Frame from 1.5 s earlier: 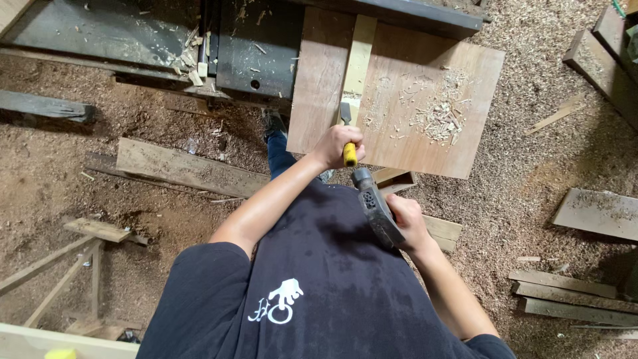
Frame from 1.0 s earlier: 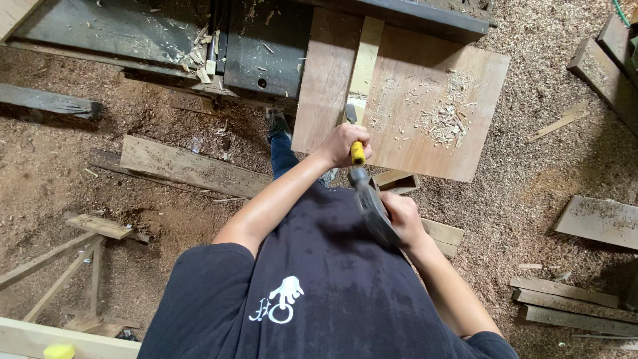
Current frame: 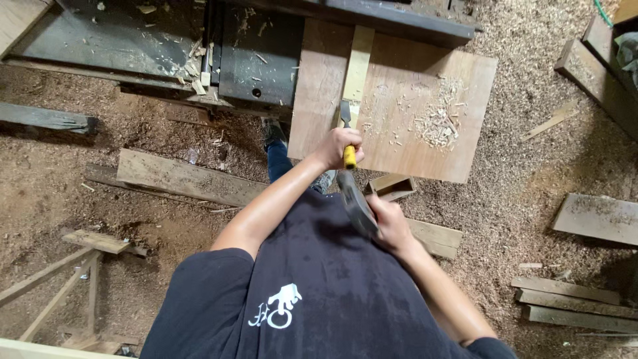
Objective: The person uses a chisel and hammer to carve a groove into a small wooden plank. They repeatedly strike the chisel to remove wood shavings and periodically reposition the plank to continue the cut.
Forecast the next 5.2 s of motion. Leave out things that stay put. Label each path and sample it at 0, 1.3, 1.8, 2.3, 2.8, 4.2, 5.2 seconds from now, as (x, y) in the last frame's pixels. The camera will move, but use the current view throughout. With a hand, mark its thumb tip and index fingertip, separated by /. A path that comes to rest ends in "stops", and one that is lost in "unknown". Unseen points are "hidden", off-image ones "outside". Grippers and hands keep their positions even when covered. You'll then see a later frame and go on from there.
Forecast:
claw hammer: (357, 205) (372, 194) (376, 201) stops
right hand: (358, 210)/(362, 204) (372, 204)/(373, 199) (373, 212)/(371, 201) (373, 206)/(374, 201) (380, 210)/(379, 198) stops

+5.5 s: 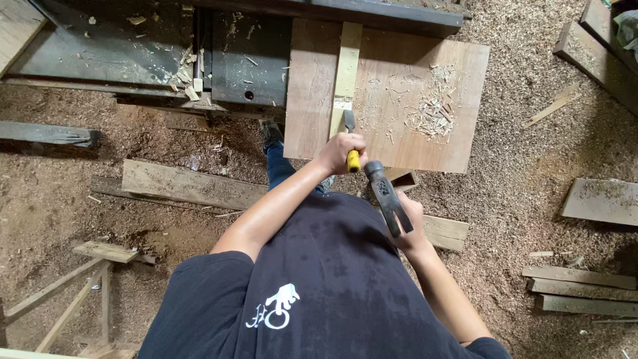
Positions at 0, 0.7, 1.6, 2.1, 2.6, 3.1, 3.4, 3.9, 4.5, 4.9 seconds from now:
yellow-handled chisel: (352, 144) (349, 137) (354, 136) (345, 145) (343, 137) (343, 142) (344, 143) (345, 136) (363, 159) (384, 161)
claw hammer: (387, 197) (369, 206) (365, 192) (376, 200) (362, 193) (368, 198) (370, 203) (365, 196) (380, 153) (408, 157)
small pale wooden plank: (346, 78) (346, 78) (346, 78) (346, 78) (346, 78) (346, 78) (346, 78) (346, 78) (346, 78) (347, 98)
left hand: (364, 155)/(354, 156) (364, 150)/(355, 150) (368, 150)/(359, 148) (360, 154)/(351, 154) (358, 151)/(350, 151) (357, 154)/(348, 155) (358, 152)/(349, 153) (359, 146)/(351, 147) (366, 167)/(376, 154) (339, 135)/(328, 121)
right hand: (384, 204)/(384, 197) (368, 216)/(371, 212) (365, 204)/(366, 196) (374, 206)/(372, 196) (363, 202)/(369, 199) (369, 209)/(368, 201) (364, 209)/(364, 198) (365, 207)/(363, 196) (360, 169)/(374, 154) (385, 167)/(397, 166)

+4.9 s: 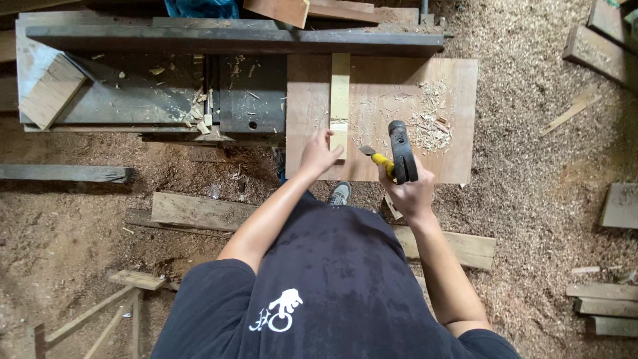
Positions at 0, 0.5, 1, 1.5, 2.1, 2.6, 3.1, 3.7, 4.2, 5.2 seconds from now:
yellow-handled chisel: (380, 160) (389, 163) (418, 171) (421, 170) (414, 163) (407, 165) (402, 166) (403, 169) (370, 155) (346, 155)
claw hammer: (403, 154) (409, 161) (440, 175) (448, 174) (441, 164) (437, 164) (429, 164) (439, 171) (394, 161) (374, 157)
small pale wooden plank: (339, 106) (345, 105) (361, 120) (360, 114) (349, 121) (337, 137) (337, 138) (339, 123) (335, 117) (335, 117)
left hand: (343, 144)/(332, 132) (352, 122)/(335, 102) (347, 124)/(364, 111) (352, 121)/(358, 110) (348, 126)/(347, 125) (337, 141)/(337, 131) (342, 148)/(335, 135) (338, 138)/(341, 118) (370, 168)/(375, 145) (364, 175)/(374, 155)
right hand: (381, 165)/(393, 164) (390, 173)/(404, 172) (420, 181)/(434, 183) (426, 179)/(438, 182) (419, 174)/(429, 177) (414, 174)/(427, 175) (410, 173)/(422, 173) (414, 178)/(427, 179) (374, 169)/(389, 168) (359, 171)/(377, 159)

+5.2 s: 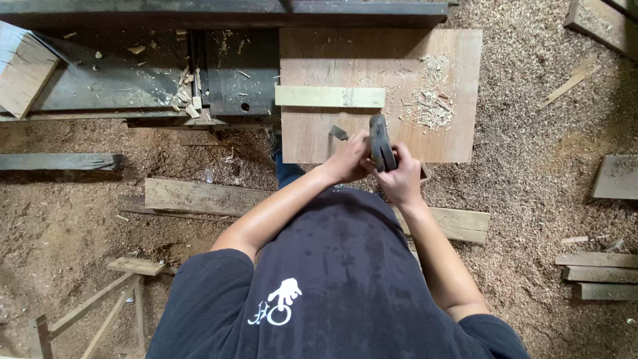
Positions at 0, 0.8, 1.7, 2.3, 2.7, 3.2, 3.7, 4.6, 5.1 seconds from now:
yellow-handled chisel: (351, 143) (350, 98) (350, 89) (339, 85) (347, 85) (329, 84) (336, 93) (344, 98) (342, 95)
claw hammer: (381, 146) (408, 144) (410, 147) (409, 147) (407, 148) (404, 145) (404, 147) (408, 123) (387, 110)
left hand: (370, 164)/(381, 143) (370, 94)/(360, 108) (359, 101)/(358, 88) (361, 86)/(355, 90) (363, 88)/(360, 82) (349, 82)/(340, 87) (356, 88)/(349, 100) (365, 93)/(354, 105) (361, 98)/(358, 104)
right hand: (364, 161)/(384, 148) (393, 154)/(397, 161) (396, 160)/(400, 158) (398, 160)/(400, 157) (397, 161)/(399, 156) (395, 160)/(396, 155) (395, 161)/(397, 156) (398, 136)/(393, 133) (378, 128)/(383, 126)

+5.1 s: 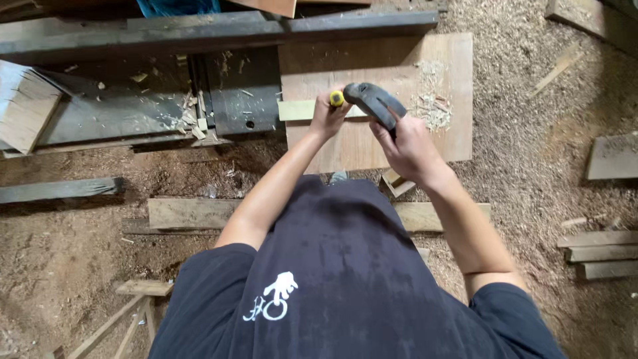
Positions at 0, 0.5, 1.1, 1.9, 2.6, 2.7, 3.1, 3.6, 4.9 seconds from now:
yellow-handled chisel: (336, 99) (345, 105) (351, 102) (328, 109) (340, 114) (345, 114) (355, 113) (321, 113) (335, 123)
claw hammer: (379, 107) (375, 117) (379, 129) (423, 126) (418, 124) (415, 123) (385, 127) (424, 123) (421, 128)
left hand: (354, 100)/(351, 106) (365, 105)/(360, 109) (370, 96)/(361, 108) (344, 100)/(338, 116) (359, 103)/(350, 117) (364, 104)/(353, 117) (378, 105)/(366, 113) (333, 105)/(331, 118) (353, 115)/(345, 128)
right hand: (373, 123)/(377, 122) (370, 133)/(371, 118) (375, 145)/(377, 133) (413, 136)/(410, 146) (409, 135)/(405, 145) (411, 135)/(404, 144) (387, 139)/(382, 117) (419, 134)/(406, 144) (410, 138)/(406, 147)

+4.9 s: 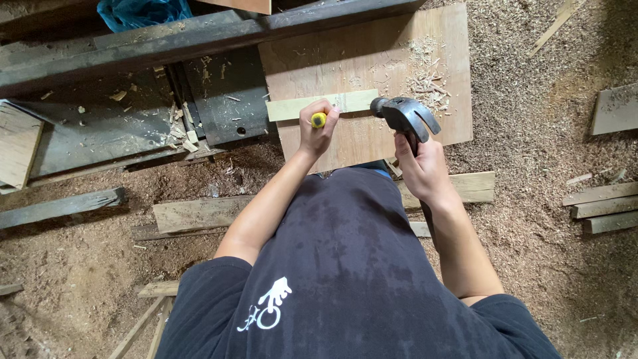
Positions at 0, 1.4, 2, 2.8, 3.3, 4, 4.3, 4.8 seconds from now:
yellow-handled chisel: (319, 119) (317, 102) (330, 109) (302, 107) (301, 105) (314, 94) (308, 90) (302, 104)
claw hammer: (409, 122) (402, 129) (398, 130) (397, 120) (412, 121) (400, 117) stops
left hand: (337, 109)/(331, 123) (335, 91)/(328, 108) (347, 96)/(340, 111) (314, 96)/(312, 115) (319, 91)/(314, 108) (329, 97)/(328, 90) (330, 80)/(317, 93) (322, 94)/(316, 109)
right hand: (398, 135)/(396, 142) (391, 142)/(391, 142) (386, 146)/(386, 140) (388, 135)/(387, 138) (402, 133)/(401, 128) (390, 130)/(390, 136) stops

